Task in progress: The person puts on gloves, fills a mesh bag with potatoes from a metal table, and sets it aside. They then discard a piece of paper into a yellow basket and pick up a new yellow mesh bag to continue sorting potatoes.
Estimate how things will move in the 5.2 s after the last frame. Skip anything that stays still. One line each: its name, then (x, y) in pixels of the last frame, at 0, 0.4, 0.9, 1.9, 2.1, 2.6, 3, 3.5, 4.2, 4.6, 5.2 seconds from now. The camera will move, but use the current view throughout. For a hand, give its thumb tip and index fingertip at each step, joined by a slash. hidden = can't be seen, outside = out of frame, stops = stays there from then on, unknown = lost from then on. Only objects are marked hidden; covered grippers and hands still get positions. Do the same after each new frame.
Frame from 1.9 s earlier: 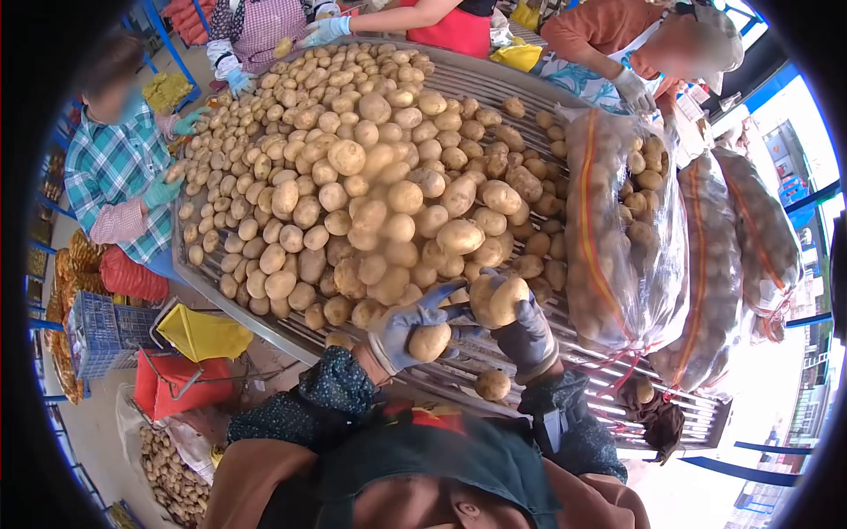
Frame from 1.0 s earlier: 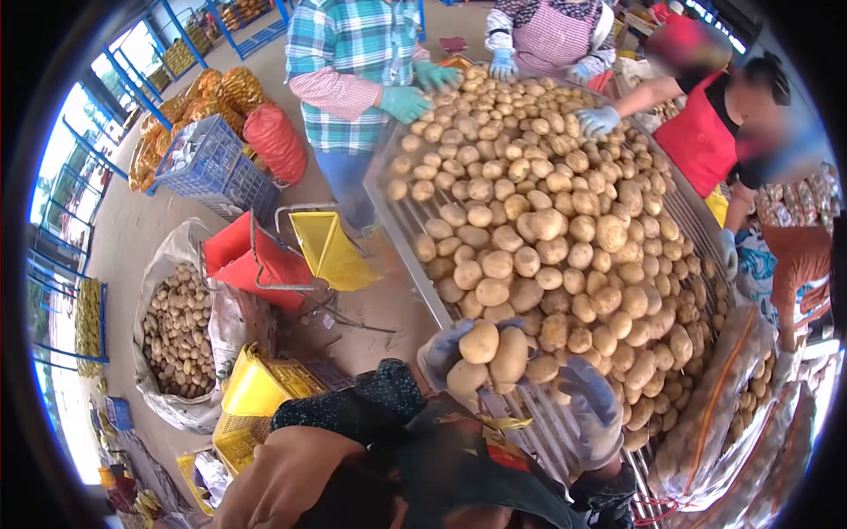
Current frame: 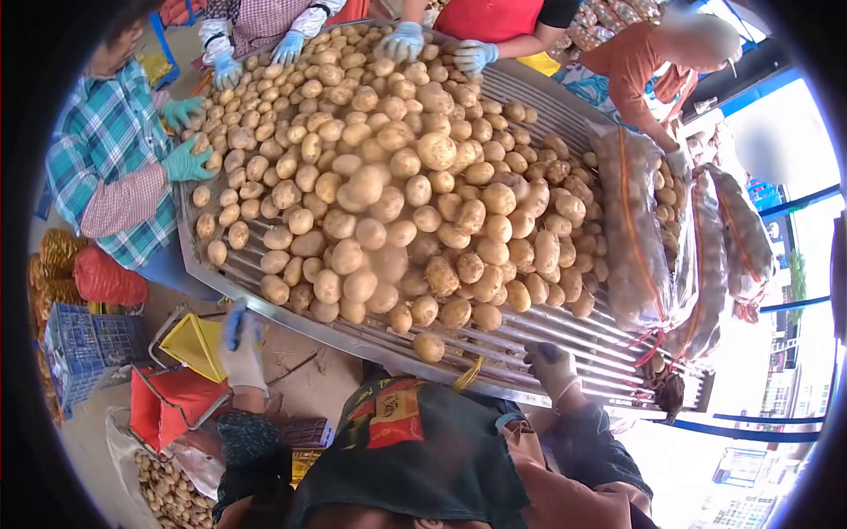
handful of potatoes: hidden hidden (558, 335) (536, 332) (536, 327) (544, 320) (229, 330) hidden hidden hidden hidden
left hand: (247, 318)/(244, 305) (517, 288)/(522, 268) (558, 297)/(565, 305) (549, 315)/(546, 306) (545, 304)/(546, 299) (544, 276)/(555, 292) (207, 316)/(228, 303) (186, 343)/(187, 342) (660, 305)/(671, 281) (673, 311)/(667, 285) (674, 322)/(674, 315)
right hand: (530, 346)/(526, 352) (522, 306)/(523, 281) (557, 347)/(566, 316) (578, 280)/(580, 263) (567, 289)/(570, 265) (567, 309)/(565, 282) (549, 298)/(539, 287) (544, 327)/(540, 319) (639, 339)/(637, 335) unknown

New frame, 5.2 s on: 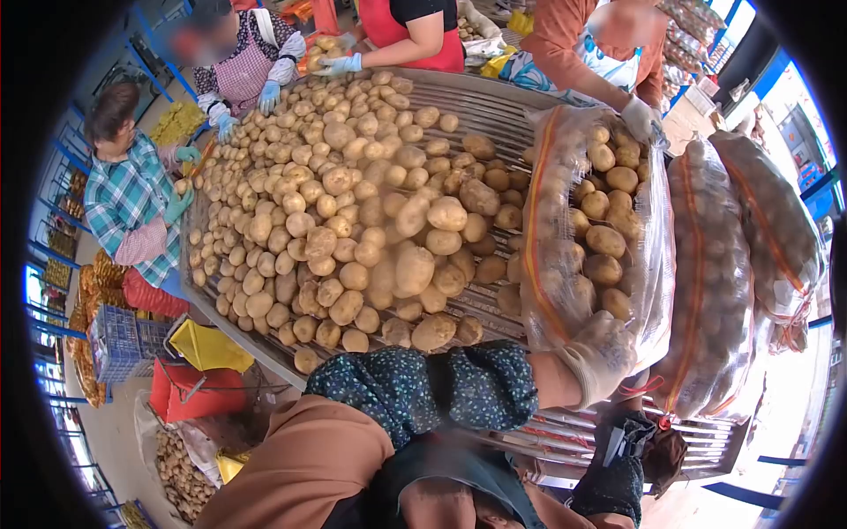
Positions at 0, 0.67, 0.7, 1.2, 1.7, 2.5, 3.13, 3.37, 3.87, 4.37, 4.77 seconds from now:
translucent sack with orange stripes: (596, 245) (510, 194) (482, 185) (368, 152) (392, 182) (290, 159) (324, 160) (284, 180) (266, 178) (241, 127) (273, 133)
left hand: (617, 367)/(620, 356) (400, 313)/(404, 310) (377, 302)/(382, 299) (284, 243)/(299, 231) (306, 261)/(319, 260) (216, 177)/(234, 169) (232, 219)/(241, 215) (221, 203)/(237, 199) (221, 206)/(233, 192) (214, 200)/(226, 193) (231, 192)/(244, 191)

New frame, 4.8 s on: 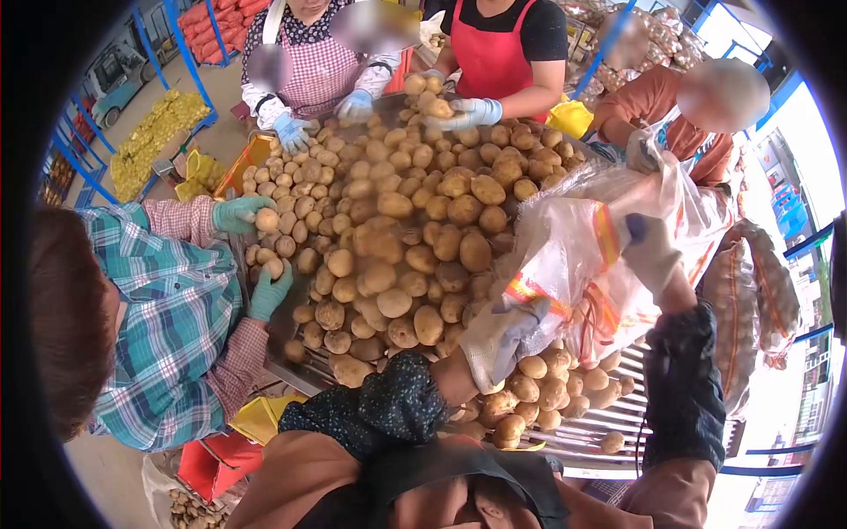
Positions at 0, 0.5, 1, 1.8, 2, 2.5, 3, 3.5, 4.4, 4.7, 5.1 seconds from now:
translucent sack with orange stripes: (609, 258) (635, 243) (706, 307) (678, 382) stops
potato: hidden hidden hidden (420, 324) (428, 351) (449, 409) (395, 451) hidden hidden hidden hidden
potato: hidden hidden (588, 227) (588, 227) (588, 227) (592, 247) (468, 407) hidden hidden hidden hidden
left hand: (544, 317)/(550, 312) (498, 305)/(495, 286) (401, 239)/(411, 224) (415, 300)/(434, 299) (421, 324)/(444, 328) (432, 387)/(458, 383) (369, 442)/(389, 428) outside (500, 246)/(502, 217) (497, 211)/(502, 170) (512, 197)/(537, 192)
right hand: (618, 233)/(615, 228) (701, 252)/(701, 233) (773, 328)/(768, 327) (601, 389)/(607, 379) (594, 281)/(604, 249) (606, 247)/(601, 233) (484, 405)/(469, 387) outside (548, 380)/(548, 352) (539, 297)/(536, 276) (517, 227)/(524, 213)

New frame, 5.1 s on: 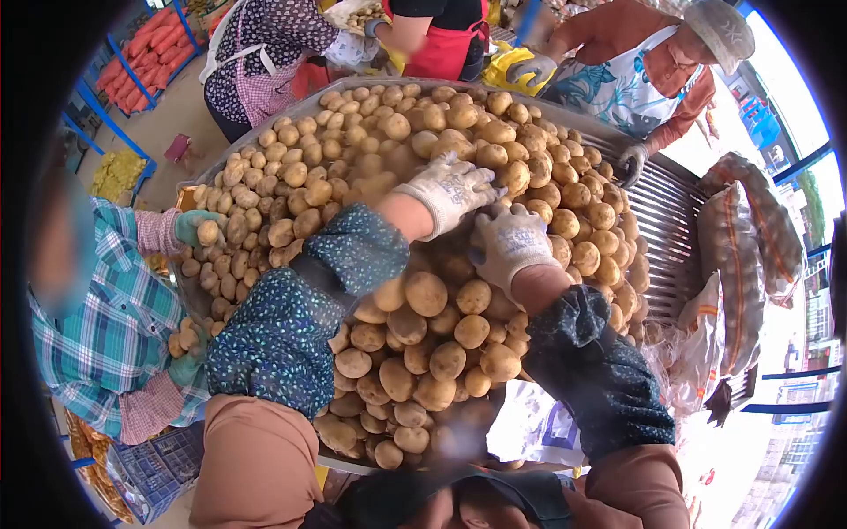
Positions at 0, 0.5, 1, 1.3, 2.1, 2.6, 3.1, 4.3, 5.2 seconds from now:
potato: hidden hidden hidden (475, 216) (377, 334) (305, 425) outside hidden hidden
left hand: (463, 206)/(494, 190) (454, 168)/(464, 139) (450, 230)/(467, 195) (470, 241)/(469, 187) (485, 223)/(471, 193) (275, 423)/(298, 400) outside (446, 404)/(432, 373) (502, 434)/(496, 440)
right hand: (476, 247)/(481, 225) (492, 243)/(504, 222) (510, 280)/(514, 250) (529, 392)/(530, 368) (560, 426)/(574, 401) (536, 421)/(536, 399) (512, 417)/(505, 397) (599, 463)/(604, 453) (704, 424)/(718, 421)

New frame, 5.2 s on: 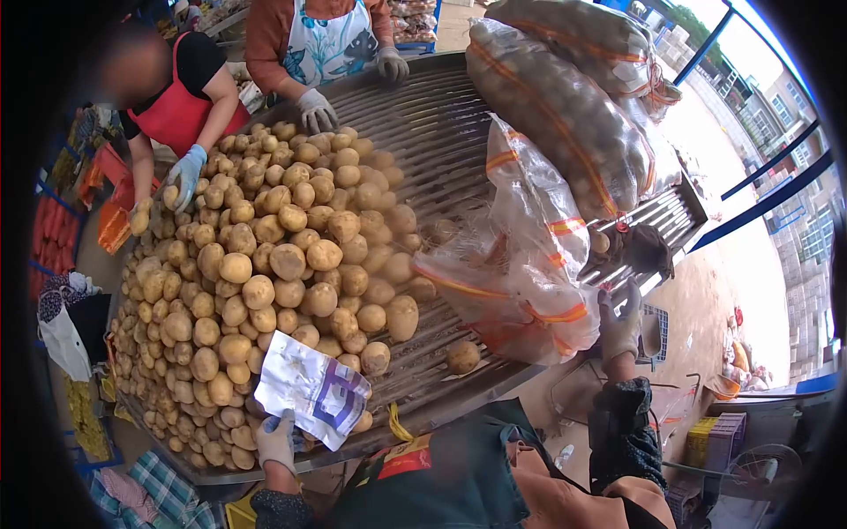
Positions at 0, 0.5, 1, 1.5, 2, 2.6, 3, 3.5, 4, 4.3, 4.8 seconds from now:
translucent sack with orange stripes: (523, 258) (505, 257) (509, 244) (498, 261) (527, 221) (496, 267) stops
white and purple paper label: (312, 390) (307, 391) (348, 383) (348, 401) (348, 401) (302, 381) (307, 399) (318, 384) (310, 396) hidden hidden
large crumpled dirty white paper: hidden hidden (503, 239) (479, 250) (428, 337) (382, 353) (383, 389) (387, 389) (373, 414) (359, 415) (280, 421)
left hand: (288, 410)/(291, 418) (294, 420)/(290, 421) (370, 376)/(344, 360) (470, 298)/(461, 277) (389, 405)/(375, 384) (297, 385)/(272, 377) (297, 391)/(297, 386) (307, 372)/(308, 367) (312, 382)/(312, 374) (315, 377)/(323, 374) (254, 463)/(246, 443)
right hand: (601, 294)/(631, 277) (518, 210)/(530, 192) (549, 184)/(526, 187) (529, 195)/(522, 205) (587, 118)/(586, 121) (468, 314)/(459, 274) (408, 312)/(399, 281) (395, 330)/(372, 308) (365, 353)/(356, 349) (312, 361)/(290, 353) (575, 239)/(603, 207)

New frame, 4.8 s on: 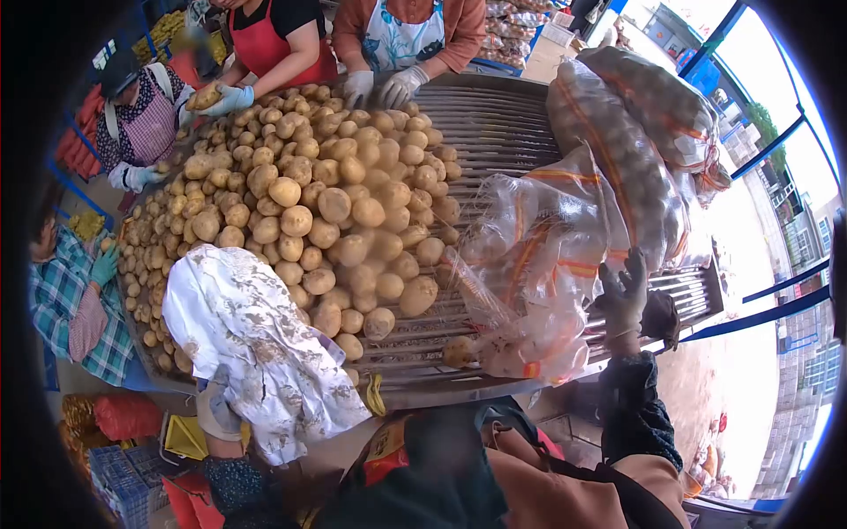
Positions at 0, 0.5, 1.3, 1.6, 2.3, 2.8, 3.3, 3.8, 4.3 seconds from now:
translucent sack with orange stripes: (536, 271) (552, 309) (290, 477) outside outside outside outside outside outside
large crumpled dirty white paper: (262, 346) (270, 435) outside outside outside outside outside outside outside
left hand: (219, 366)/(221, 346) (267, 467)/(268, 440) outside outside outside outside outside outside outside
right hand: (600, 270)/(633, 249) (562, 352)/(551, 324) (401, 429)/(373, 409) outside outside (376, 499)/(371, 492) outside outside outside

